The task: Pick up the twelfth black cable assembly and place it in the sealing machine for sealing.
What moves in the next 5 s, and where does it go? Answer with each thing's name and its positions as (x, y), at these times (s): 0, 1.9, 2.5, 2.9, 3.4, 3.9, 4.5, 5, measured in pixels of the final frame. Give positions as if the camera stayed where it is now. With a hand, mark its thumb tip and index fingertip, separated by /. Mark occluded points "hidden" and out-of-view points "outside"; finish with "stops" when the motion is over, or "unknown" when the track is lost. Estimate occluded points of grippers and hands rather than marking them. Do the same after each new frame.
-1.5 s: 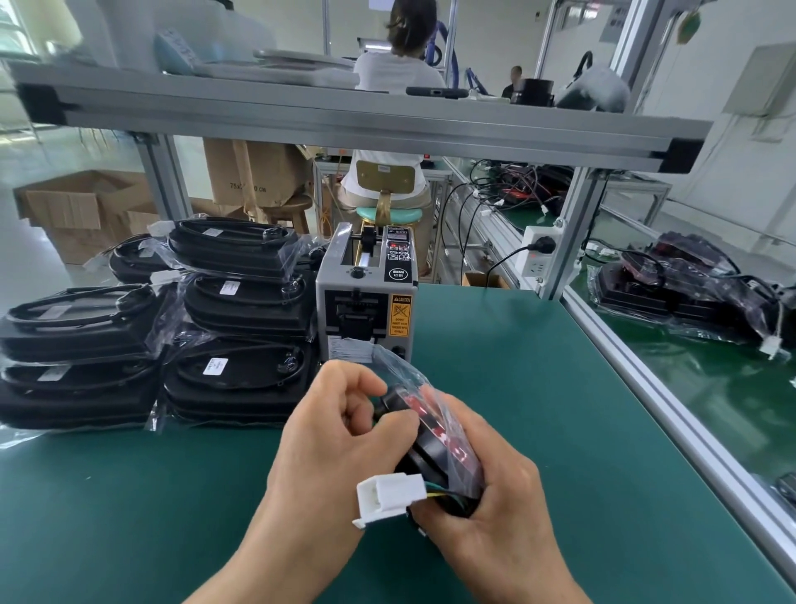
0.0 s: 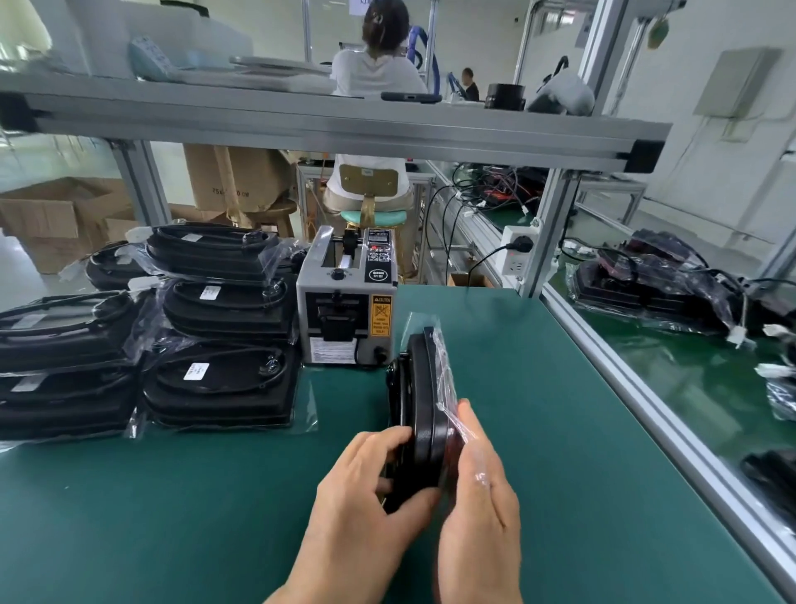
black and red lamp assembly with cable and clear film: (422, 415) (403, 406) (417, 408) stops
left hand: (438, 495)/(426, 438) (345, 394)/(346, 390) (356, 399)/(340, 397) (340, 339)/(335, 345) (352, 351)/(341, 342) (343, 333)/(340, 336) (342, 309)/(334, 312) (399, 353)/(391, 364)
right hand: (458, 431)/(456, 395) (397, 440)/(416, 382) (409, 443)/(435, 383) (408, 449)/(435, 387) stops

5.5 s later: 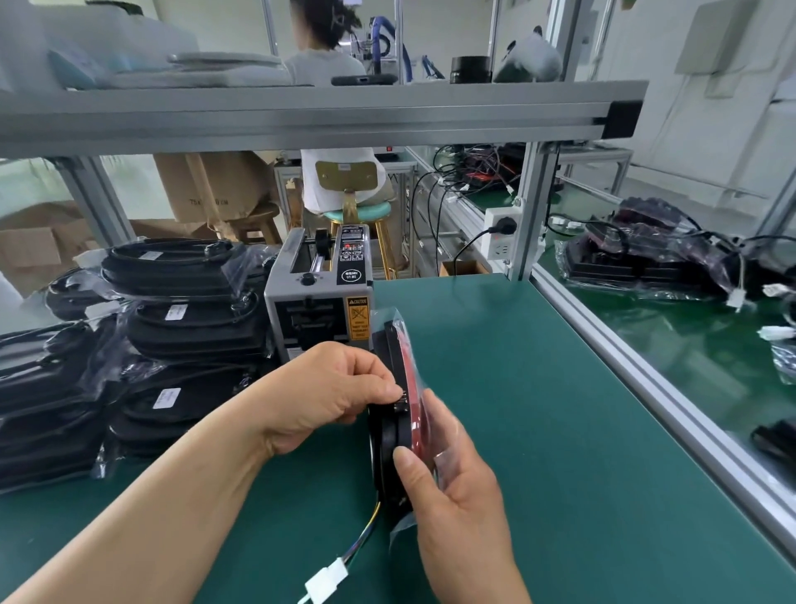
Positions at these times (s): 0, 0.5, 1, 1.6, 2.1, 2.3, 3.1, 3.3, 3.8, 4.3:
black and red lamp assembly with cable and clear film: (396, 421) (396, 422) (397, 420) (399, 425) (400, 424) (398, 422) (399, 448) (397, 447) (400, 448) (400, 459)
left hand: (403, 395)/(392, 405) (405, 395)/(395, 404) (407, 389)/(379, 391) (411, 420)/(388, 395) (417, 421)/(389, 396) (412, 424)/(385, 400) (306, 326)/(304, 334) (318, 320)/(323, 326) (305, 321)/(297, 325) (398, 346)/(384, 351)
right hand: (397, 464)/(416, 398) (397, 463)/(414, 398) (396, 460)/(416, 395) (398, 464)/(411, 397) (381, 330)/(411, 324) (390, 372)/(380, 359) (399, 377)/(382, 358) (394, 376)/(393, 349) (400, 378)/(385, 355) (398, 385)/(376, 376)

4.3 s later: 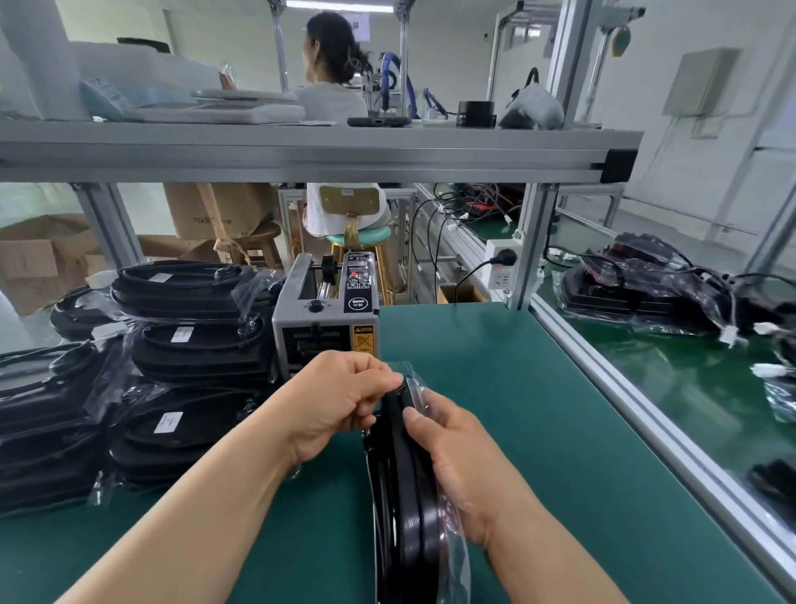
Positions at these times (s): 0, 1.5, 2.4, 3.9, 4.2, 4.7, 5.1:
black and red lamp assembly with cable and clear film: (404, 492) (403, 495) (423, 496) (418, 463) (412, 464) (418, 471) (408, 479)
left hand: (404, 376)/(391, 382) (404, 364)/(392, 384) (368, 435)/(369, 419) (378, 434)/(375, 397) (375, 431)/(375, 406) (362, 404)/(355, 382) (392, 333)/(393, 325)
right hand: (403, 416)/(382, 406) (397, 414)/(378, 398) (425, 419)/(403, 398) (501, 357)/(478, 351) (402, 475)/(425, 376) (416, 452)/(414, 388) (399, 490)/(395, 402)

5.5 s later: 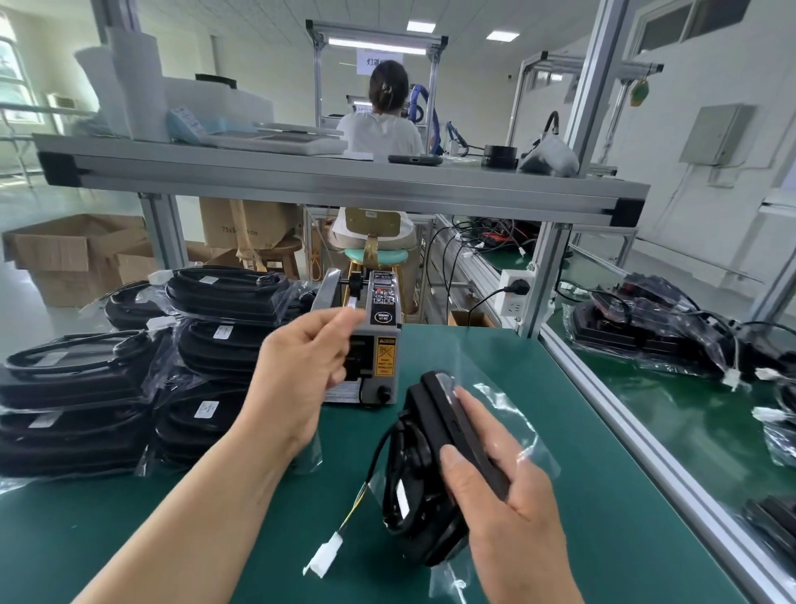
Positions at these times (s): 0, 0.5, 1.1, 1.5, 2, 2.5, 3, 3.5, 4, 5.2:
black and red lamp assembly with cable and clear film: (435, 467) (454, 454) (457, 453) (455, 455) (464, 452) (450, 464) (446, 467) stops
left hand: (351, 313)/(362, 317) (361, 373)/(373, 389) (341, 358)/(340, 364) (344, 354)/(338, 358) (377, 379)/(368, 396) (453, 426)/(438, 443) (440, 438)/(430, 453) (446, 440)/(432, 456) (436, 449)/(429, 447) (450, 453)/(422, 426)
right hand: (434, 458)/(447, 393) (453, 439)/(469, 377) (451, 455)/(461, 387) (443, 462)/(456, 390) (446, 469)/(467, 401) (435, 490)/(439, 414) (424, 491)/(433, 411) (424, 495)/(429, 419) stops

